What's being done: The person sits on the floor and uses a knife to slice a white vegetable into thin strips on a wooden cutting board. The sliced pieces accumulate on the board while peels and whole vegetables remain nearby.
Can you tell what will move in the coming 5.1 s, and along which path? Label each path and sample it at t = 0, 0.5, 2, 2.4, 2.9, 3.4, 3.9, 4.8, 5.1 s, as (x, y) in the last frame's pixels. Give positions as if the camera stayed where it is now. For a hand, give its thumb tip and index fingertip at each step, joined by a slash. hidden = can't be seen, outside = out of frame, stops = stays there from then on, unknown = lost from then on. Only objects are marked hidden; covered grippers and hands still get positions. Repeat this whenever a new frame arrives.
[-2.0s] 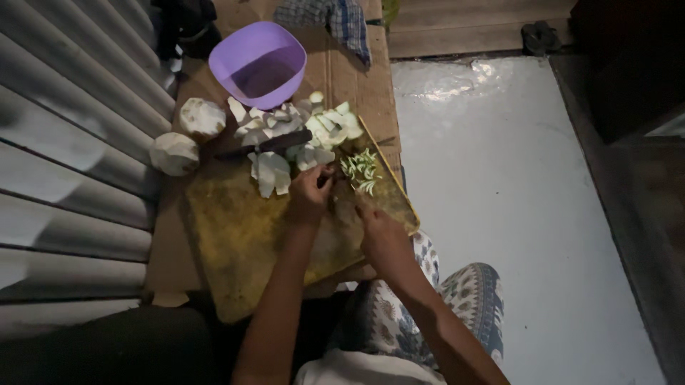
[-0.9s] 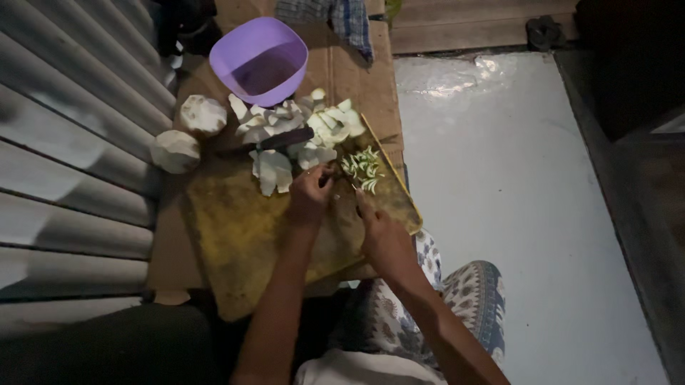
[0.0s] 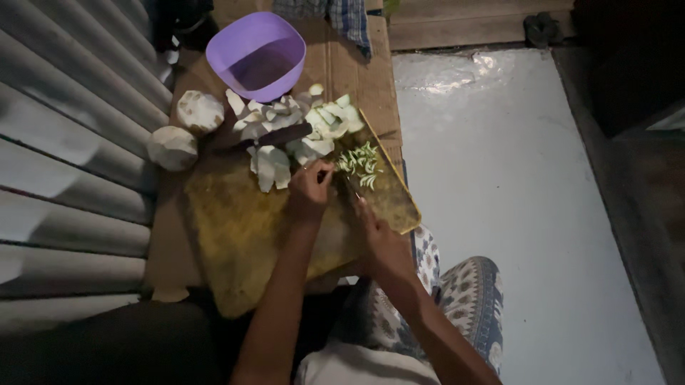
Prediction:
red-handled knife: (354, 192) (350, 185) (352, 183) (345, 173) (357, 193) (351, 179) (345, 173) (351, 177) (347, 171)
right hand: (351, 267)/(364, 198) (367, 228)/(357, 188) (372, 228)/(358, 188) (366, 212)/(352, 174) (367, 250)/(369, 200) (369, 224)/(359, 180) (369, 215)/(353, 178) (370, 227)/(359, 179) (356, 210)/(353, 173)

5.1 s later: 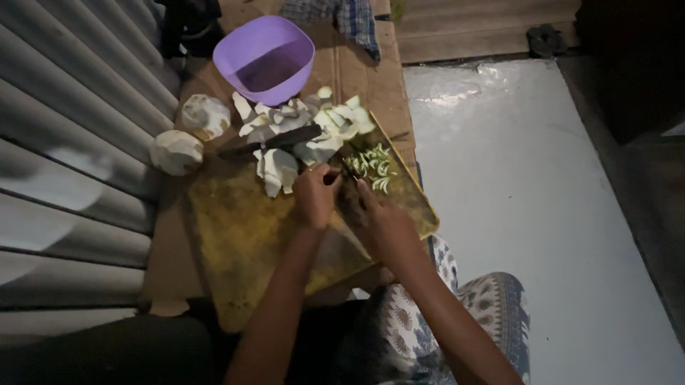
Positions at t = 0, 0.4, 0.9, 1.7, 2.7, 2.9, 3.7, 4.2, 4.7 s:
red-handled knife: (355, 180) (369, 201) (359, 184) (361, 187) (364, 199) (362, 187) (360, 185) (357, 180) (353, 177)
right hand: (366, 220)/(362, 181) (385, 268)/(381, 207) (376, 229)/(367, 189) (380, 241)/(372, 192) (372, 261)/(374, 203) (383, 243)/(372, 193) (375, 226)/(370, 187) (355, 220)/(365, 181) (346, 206)/(356, 177)

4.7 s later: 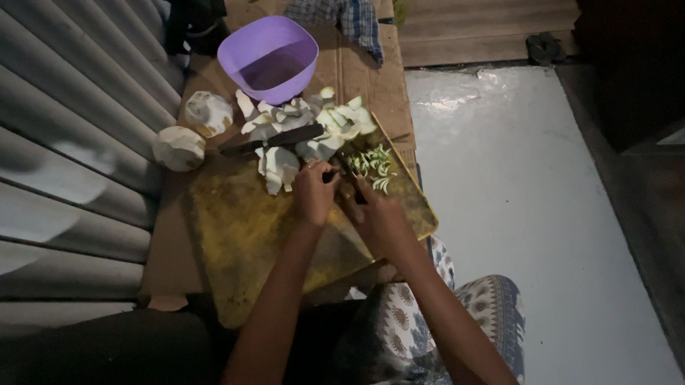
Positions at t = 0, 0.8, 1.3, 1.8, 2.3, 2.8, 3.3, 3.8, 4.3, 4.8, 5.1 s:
red-handled knife: (353, 178) (358, 183) (357, 179) (354, 183) (367, 204) (428, 182) (430, 180) (408, 187) (412, 187) (398, 198) (398, 200)
pile of thin vegetable strips: (374, 167) (374, 167) (374, 167) (374, 167) (374, 167) (374, 167) (378, 173) (276, 217) (265, 230) stops
long green-white vegetable piece: hidden hidden hidden hidden hidden hidden (326, 158) (326, 158) (332, 157) (350, 184) (339, 194)
left hand: (338, 173)/(329, 170) (337, 171)/(330, 168) (338, 174)/(330, 172) (337, 173)/(332, 169) (335, 168)/(333, 159) (362, 171)/(355, 153) (384, 175)/(379, 157) (290, 221)/(279, 205) (326, 170)/(309, 160) (339, 187)/(337, 174) (315, 172)/(309, 168)
right hand: (346, 206)/(356, 177) (371, 226)/(364, 184) (370, 222)/(364, 179) (363, 221)/(363, 177) (387, 250)/(378, 209) (440, 229)/(442, 192) (446, 225)/(445, 186) (428, 231)/(418, 188) (433, 225)/(428, 186) (412, 239)/(406, 197) (408, 235)/(407, 197)

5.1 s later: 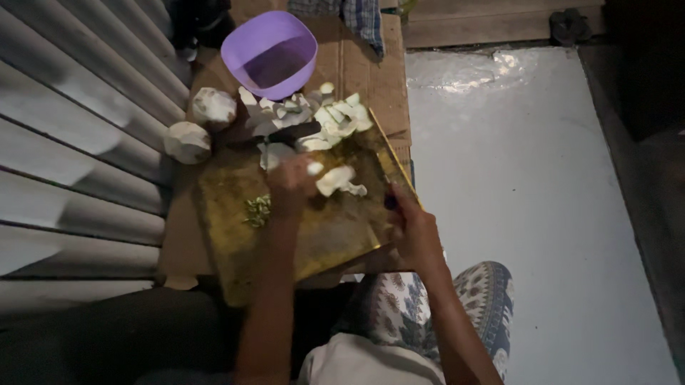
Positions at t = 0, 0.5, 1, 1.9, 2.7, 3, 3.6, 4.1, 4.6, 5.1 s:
red-handled knife: (387, 186) (395, 185) (393, 184) (381, 182) (384, 185) (391, 181) (390, 181) (387, 183) (400, 178) (395, 174)
long green-white vegetable piece: (334, 180) (337, 185) (327, 173) (357, 163) (359, 168) (364, 163) (361, 163) (358, 163) (359, 157) (358, 154)
left hand: (311, 158)/(306, 155) (351, 192)/(354, 183) (301, 154)/(299, 145) (353, 168)/(354, 157) (350, 180)/(347, 165) (362, 169)/(359, 151) (346, 174)/(344, 153) (350, 162)/(342, 147) (363, 169)/(353, 148) (356, 159)/(352, 150)

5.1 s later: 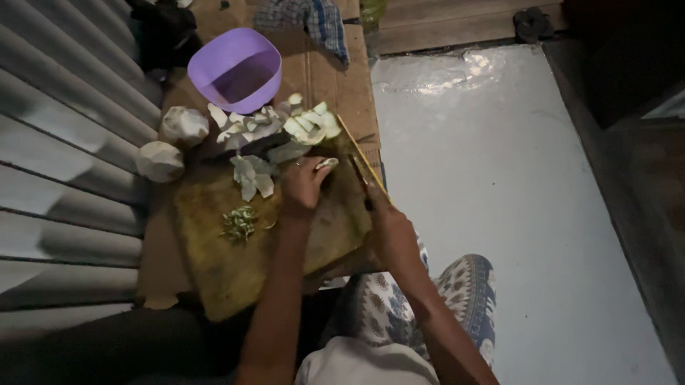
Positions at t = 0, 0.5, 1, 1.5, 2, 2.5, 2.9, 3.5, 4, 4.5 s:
red-handled knife: (362, 180) (354, 177) (340, 173) (350, 182) (338, 171) (348, 182) (338, 169) (343, 178) (343, 184) (342, 177)
right hand: (373, 231)/(373, 186) (364, 200)/(362, 192) (350, 209)/(346, 176) (361, 234)/(354, 187) (346, 207)/(343, 173) (365, 224)/(352, 185) (350, 208)/(344, 175) (352, 219)/(348, 183) (349, 208)/(355, 201) (344, 211)/(347, 180)

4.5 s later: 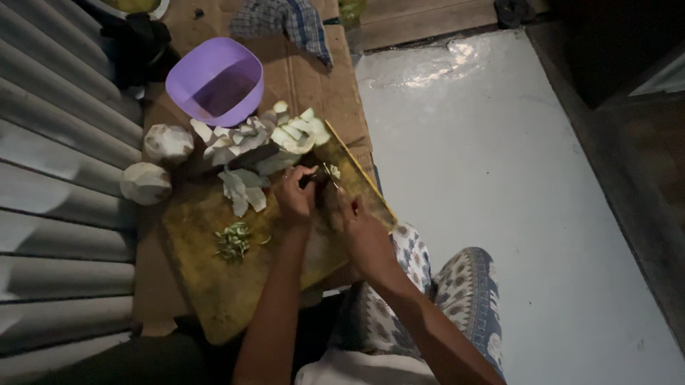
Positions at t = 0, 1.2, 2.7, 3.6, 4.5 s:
red-handled knife: (335, 185) (332, 183) (323, 179) (324, 182) (332, 187)
right hand: (340, 219)/(340, 188) (343, 218)/(340, 190) (341, 215)/(331, 180) (348, 228)/(334, 189) (353, 229)/(338, 191)

